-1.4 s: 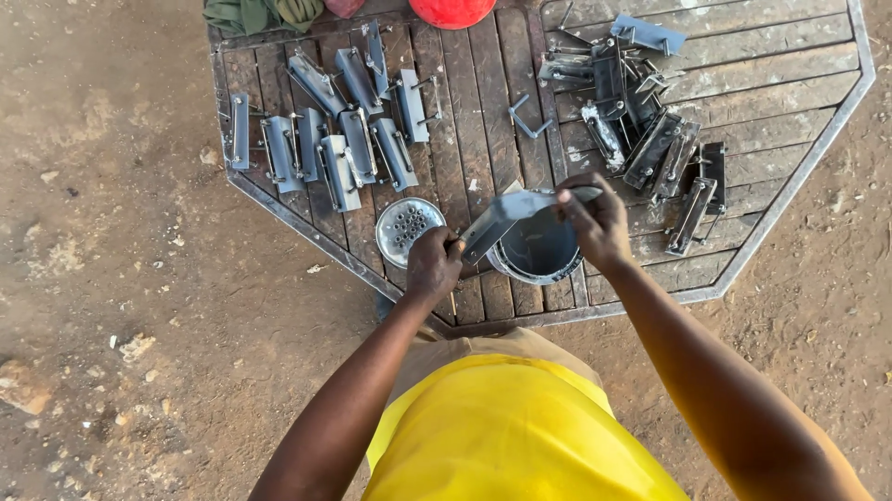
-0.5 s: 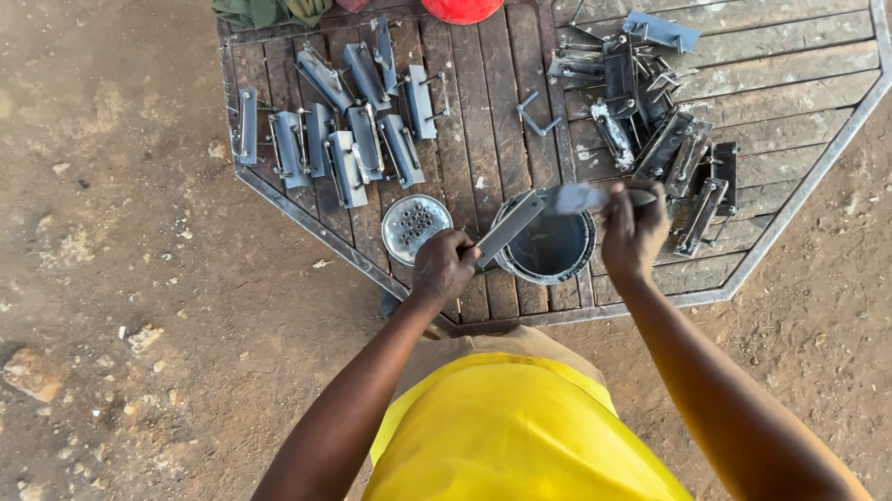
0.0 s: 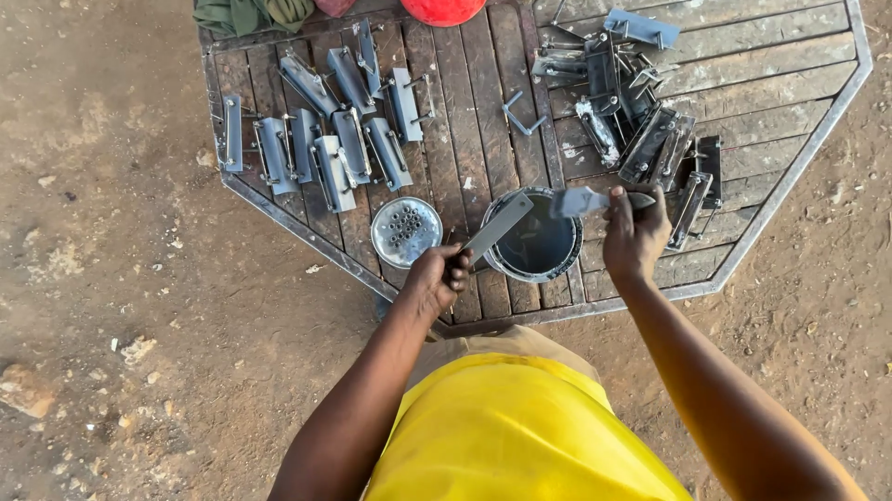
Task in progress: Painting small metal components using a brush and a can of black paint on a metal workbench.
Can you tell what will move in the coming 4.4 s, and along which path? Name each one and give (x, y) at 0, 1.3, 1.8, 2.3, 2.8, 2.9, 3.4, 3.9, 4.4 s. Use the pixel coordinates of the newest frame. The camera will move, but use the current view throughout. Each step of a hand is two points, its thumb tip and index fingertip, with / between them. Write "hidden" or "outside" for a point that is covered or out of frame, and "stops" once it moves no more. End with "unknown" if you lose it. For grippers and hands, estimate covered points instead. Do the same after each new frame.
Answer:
flat paintbrush: (602, 202) (528, 233) (549, 228) (575, 225) (515, 263) (537, 251) (598, 231) (564, 234) (558, 239)
left hand: (461, 247)/(471, 253) (455, 237)/(458, 250) (456, 234)/(458, 249) (454, 237)/(457, 249) (456, 236)/(456, 249) (455, 235)/(458, 247) (451, 242)/(457, 259) (449, 246)/(449, 264) (449, 250)/(450, 262)
right hand: (622, 187)/(621, 195) (559, 225)/(555, 228) (576, 218)/(574, 224) (598, 218)/(596, 222) (523, 277)/(524, 273) (556, 256)/(549, 255) (621, 221)/(616, 231) (561, 227)/(569, 226) (556, 236)/(561, 237)

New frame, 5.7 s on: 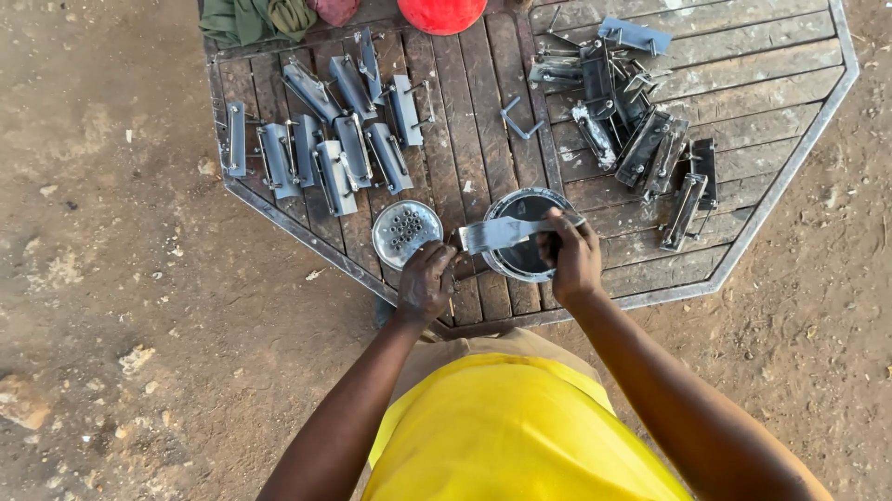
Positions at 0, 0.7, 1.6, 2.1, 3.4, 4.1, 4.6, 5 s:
flat paintbrush: (521, 228) (523, 221) (559, 222) (580, 213) (583, 234) (563, 229) (506, 235) (577, 230)
left hand: (450, 261)/(457, 253) (455, 260)/(461, 253) (449, 266)/(457, 260) (449, 269)/(458, 268) (446, 265)/(453, 261) (450, 261)/(454, 263) (460, 265)/(454, 271) (459, 252)/(459, 262)
right hand: (555, 211)/(548, 219) (551, 198)/(548, 210) (583, 206)/(582, 217) (608, 198)/(606, 205) (607, 227)/(599, 231) (594, 215)/(587, 225) (530, 227)/(526, 229) (594, 221)/(591, 220)

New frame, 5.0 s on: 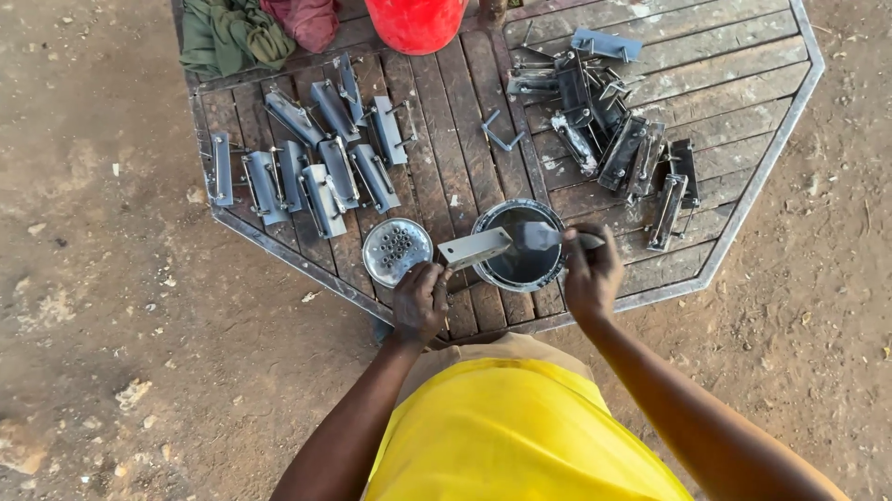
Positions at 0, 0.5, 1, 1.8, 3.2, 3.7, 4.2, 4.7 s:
flat paintbrush: (560, 238) (525, 246) (520, 249) (503, 273) (497, 297) (540, 252) (518, 249) (548, 221)
metal latch bracket with sliding rod: (474, 248) (462, 250) (461, 252) (466, 246) (467, 244) (467, 249) (463, 248) (440, 246)
left hand: (447, 267)/(448, 277) (434, 256)/(442, 274) (430, 257)/(439, 274) (426, 255)/(437, 265) (422, 257)/(432, 269) (432, 258)/(445, 272) (429, 260)/(438, 278) (400, 267)/(411, 283)
right hand: (576, 228)/(573, 228) (545, 236)/(541, 240) (541, 241)/(539, 244) (509, 302)/(508, 297) (494, 310)/(494, 305) (560, 249)/(551, 250) (547, 235)/(536, 238) (571, 228)/(570, 226)

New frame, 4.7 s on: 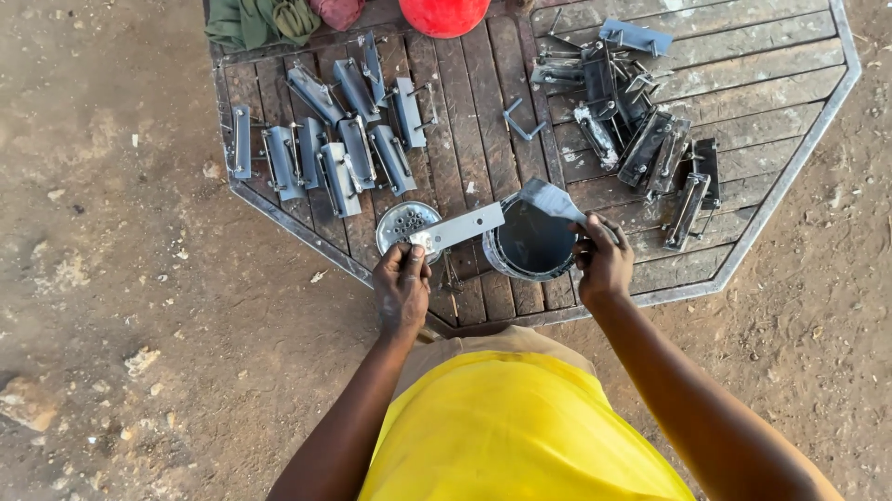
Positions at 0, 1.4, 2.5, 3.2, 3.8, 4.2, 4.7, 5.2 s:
metal latch bracket with sliding rod: (459, 228) (379, 244) (405, 230) (408, 233) (417, 237) (429, 208) (446, 203) (432, 187)
left hand: (417, 247)/(426, 263) (327, 241)/(335, 262) (362, 214)/(369, 228) (367, 210)/(373, 228) (385, 219)/(393, 239) (388, 208)/(397, 226) (430, 198)/(434, 208) (405, 202)/(420, 235)
right hand: (591, 219)/(589, 218) (470, 278)/(469, 271) (469, 251)/(462, 245) (463, 248)/(455, 242) (454, 248)/(450, 249) (431, 267)/(468, 258) (419, 224)/(434, 233) (412, 196)/(422, 232)

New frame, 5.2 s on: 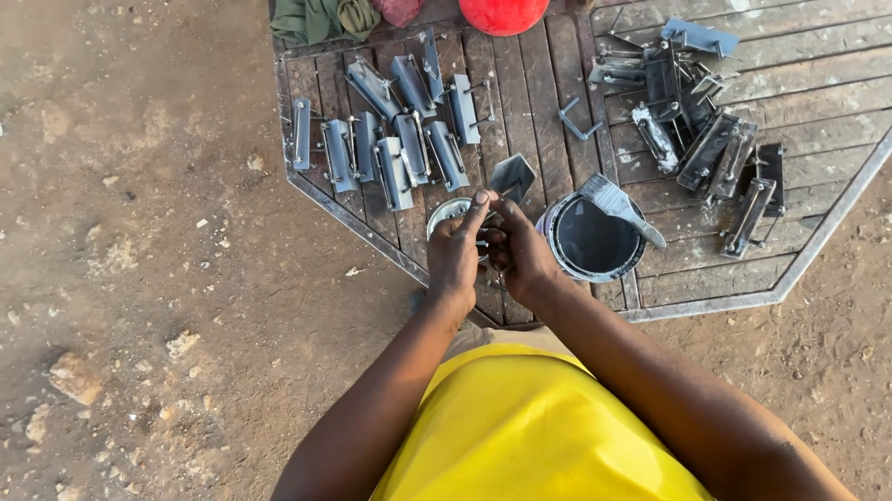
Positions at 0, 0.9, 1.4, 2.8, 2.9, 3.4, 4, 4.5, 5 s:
flat paintbrush: (623, 209) (623, 209) (623, 209) (620, 230) (609, 226) (602, 227) (611, 264) (652, 239) (629, 237)
metal latch bracket with sliding rod: (509, 184) (523, 173) (492, 190) (514, 205) (511, 205) (507, 207) (504, 204) (521, 187) (522, 190)
left hand: (482, 198)/(490, 232) (497, 174)/(470, 197) (496, 185)/(445, 181) (535, 214)/(487, 196) (534, 213)/(485, 198) (531, 215)/(482, 201) (530, 211)/(480, 198) (558, 207)/(504, 194) (556, 206)/(502, 194)
right hand: (489, 192)/(495, 229) (508, 175)/(483, 200) (538, 235)/(526, 240) (626, 227)/(631, 217) (614, 229)/(619, 218) (604, 234)/(607, 223) (608, 269)/(610, 260) (680, 260)/(679, 249) (658, 253)/(656, 242)

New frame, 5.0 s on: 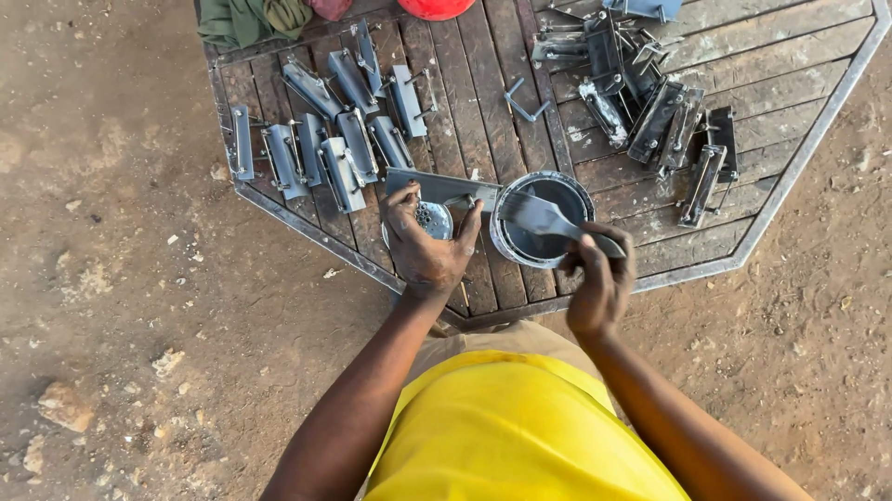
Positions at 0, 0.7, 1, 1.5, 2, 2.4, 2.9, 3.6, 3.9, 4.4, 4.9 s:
flat paintbrush: (563, 225) (575, 244) (510, 237) (524, 255) (516, 236) (496, 216) (510, 202) (451, 220) (513, 255) (461, 161) (473, 188)
metal latch bracket with sliding rod: (443, 189) (441, 191) (450, 191) (438, 184) (428, 177) (434, 170) (428, 180) (437, 216) (431, 216) (456, 224) (455, 214)
left hand: (481, 202)/(422, 196) (480, 218)/(427, 188) (494, 238)/(455, 202) (483, 203)/(429, 194) (472, 186)/(417, 181) (476, 174)/(419, 172) (463, 211)/(421, 183) (476, 251)/(433, 220) (465, 250)/(430, 221) (478, 275)/(477, 252) (476, 268)/(478, 244)
right hand: (589, 240)/(588, 229) (593, 264)/(594, 248) (528, 254)/(521, 239) (541, 267)/(539, 251) (542, 255)/(541, 242) (512, 227)/(511, 216) (533, 225)/(535, 211) (470, 230)/(467, 218) (529, 265)/(527, 253) (468, 167)/(464, 157) (483, 182)/(483, 178)

